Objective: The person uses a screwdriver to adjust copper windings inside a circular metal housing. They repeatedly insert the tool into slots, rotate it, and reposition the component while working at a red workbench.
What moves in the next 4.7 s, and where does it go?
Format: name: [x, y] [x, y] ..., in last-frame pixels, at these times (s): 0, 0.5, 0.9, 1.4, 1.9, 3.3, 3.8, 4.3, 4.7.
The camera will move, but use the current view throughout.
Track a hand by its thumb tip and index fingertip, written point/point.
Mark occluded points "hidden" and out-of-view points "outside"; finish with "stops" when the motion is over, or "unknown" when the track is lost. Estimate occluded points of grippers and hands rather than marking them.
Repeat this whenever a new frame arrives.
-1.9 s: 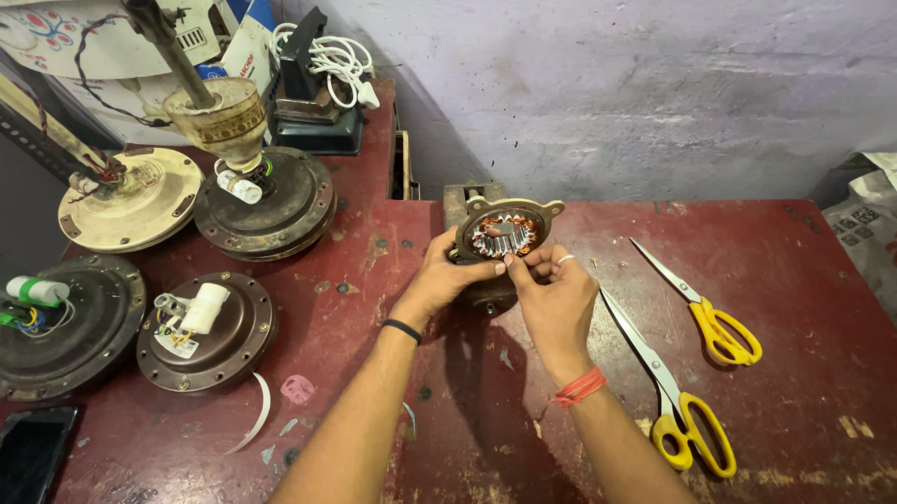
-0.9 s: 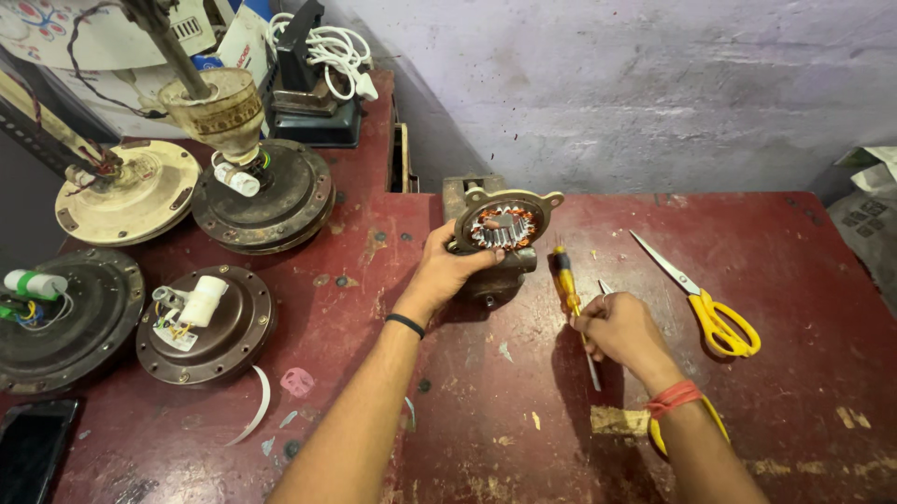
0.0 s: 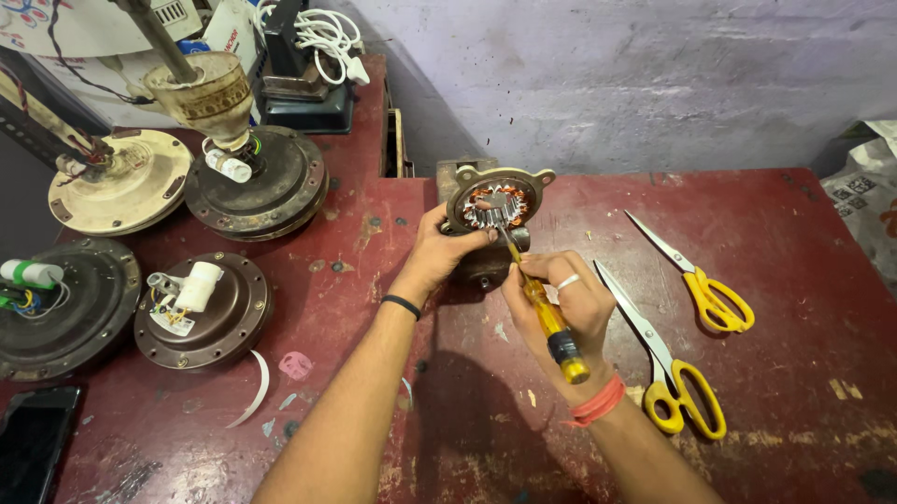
yellow-handled screwdriver: [541, 304] [536, 292] [535, 298] [536, 322] [638, 264] [560, 249] stops
right hand: [515, 266]/[528, 264] [519, 261]/[530, 262] [519, 265]/[530, 269] [519, 284]/[530, 287] [613, 275]/[620, 266] [500, 227]/[512, 184] [502, 228]/[517, 181] [523, 246]/[539, 237] [528, 281]/[532, 282]

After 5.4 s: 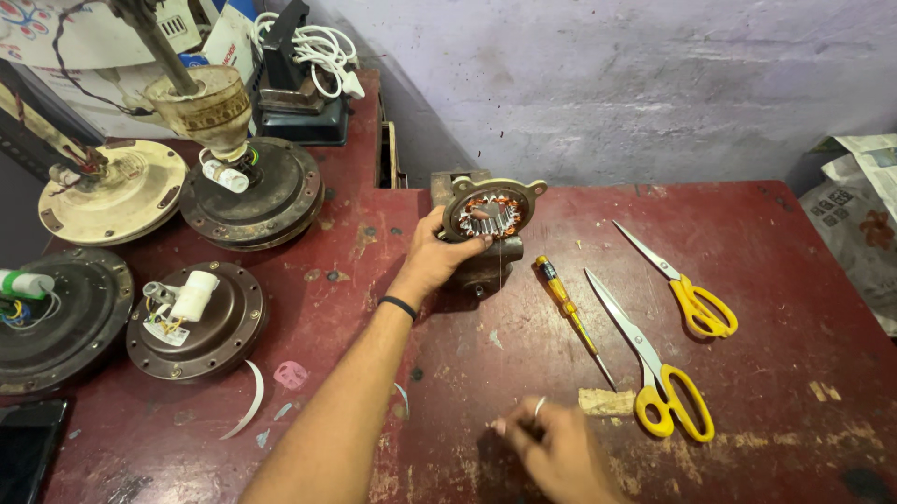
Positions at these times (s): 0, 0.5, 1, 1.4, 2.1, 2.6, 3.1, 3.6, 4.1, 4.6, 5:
thin copper wire strand: [502, 273] [474, 297] [498, 275] [481, 287] [472, 298] hidden hidden hidden hidden hidden hidden
left hand: [487, 243]/[484, 219] [484, 237]/[484, 219] [485, 238]/[485, 219] [485, 238]/[485, 219] [490, 240]/[485, 218] [493, 244]/[483, 219] [480, 232]/[486, 215] [482, 234]/[485, 216] [483, 227]/[482, 217] [483, 236]/[489, 215] [438, 215]/[465, 190]
right hand: [506, 428]/[507, 429] [495, 259]/[502, 260] [511, 424]/[508, 420] [492, 270]/[510, 260] [481, 269]/[493, 265] [503, 287]/[499, 283] [510, 223]/[515, 220] [502, 212]/[508, 212] [496, 266]/[507, 256] [512, 240]/[520, 233] [509, 239]/[516, 232]

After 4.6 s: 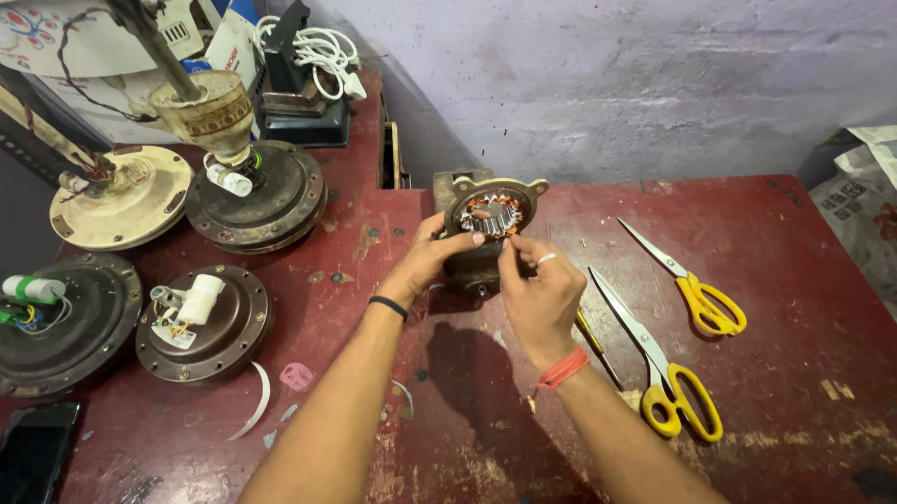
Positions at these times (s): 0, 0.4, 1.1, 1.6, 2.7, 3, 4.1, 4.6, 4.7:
thin copper wire strand: hidden hidden hidden hidden hidden hidden [499, 251] [496, 257] [494, 275]
left hand: [478, 242]/[485, 219] [434, 220]/[461, 195] [441, 227]/[475, 212] [438, 212]/[474, 200] [480, 247]/[483, 218] stops
right hand: [507, 245]/[515, 238] [504, 244]/[510, 237] [485, 246]/[487, 233] [485, 243]/[490, 237] [486, 248]/[489, 238] [491, 250]/[491, 235] [500, 262]/[503, 270] [504, 263]/[518, 260] [502, 248]/[538, 220]

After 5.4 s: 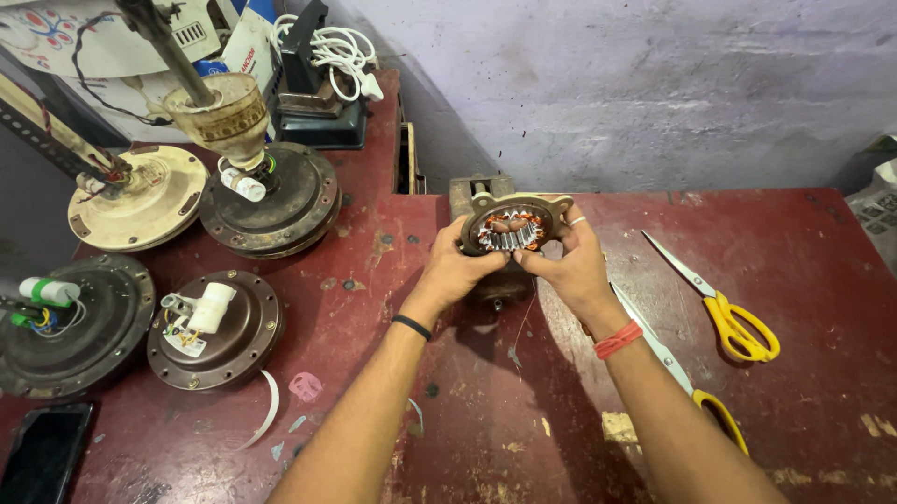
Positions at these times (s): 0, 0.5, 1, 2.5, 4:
right hand: [517, 255]/[534, 205] [518, 251]/[538, 202] [519, 250]/[536, 203] outside [631, 366]/[639, 316]

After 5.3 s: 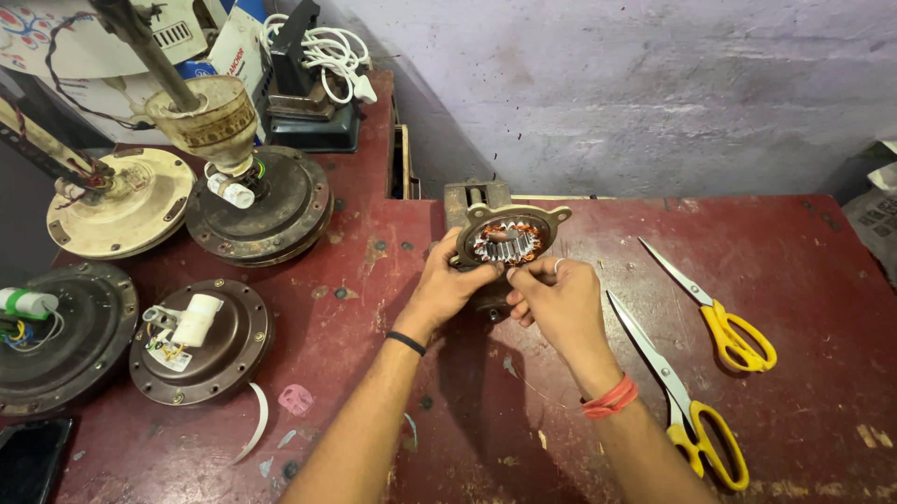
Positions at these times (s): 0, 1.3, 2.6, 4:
yellow-handled screwdriver: hidden [590, 334] [578, 356] [631, 145]
right hand: [515, 271]/[514, 281] [577, 344]/[598, 330] [554, 341]/[561, 333] [613, 145]/[603, 152]

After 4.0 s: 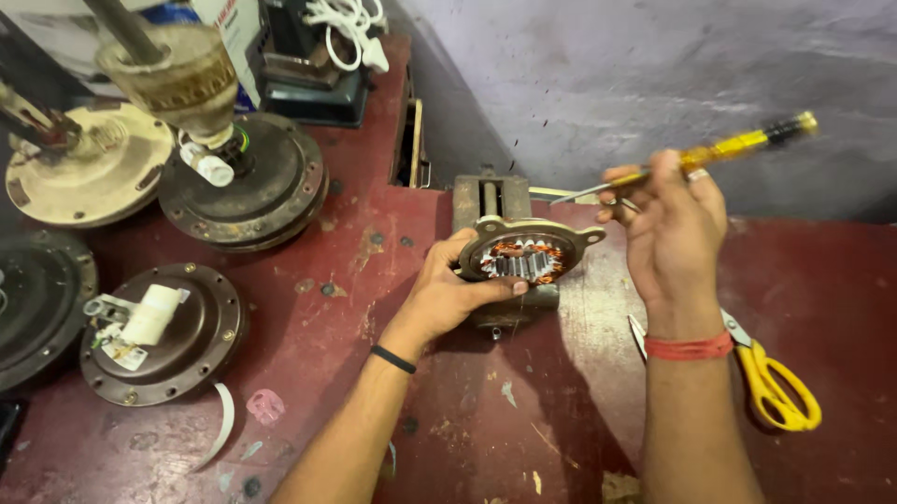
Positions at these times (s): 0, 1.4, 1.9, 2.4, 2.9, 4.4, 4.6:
yellow-handled screwdriver: [690, 160] [584, 144] [589, 135] [588, 133] [587, 132] [591, 128] [587, 124]
right hand: [668, 157]/[653, 164] [584, 153]/[553, 144] [589, 151]/[557, 136] [585, 152]/[555, 138] [586, 149]/[557, 131] [575, 160]/[556, 122] [574, 158]/[554, 120]

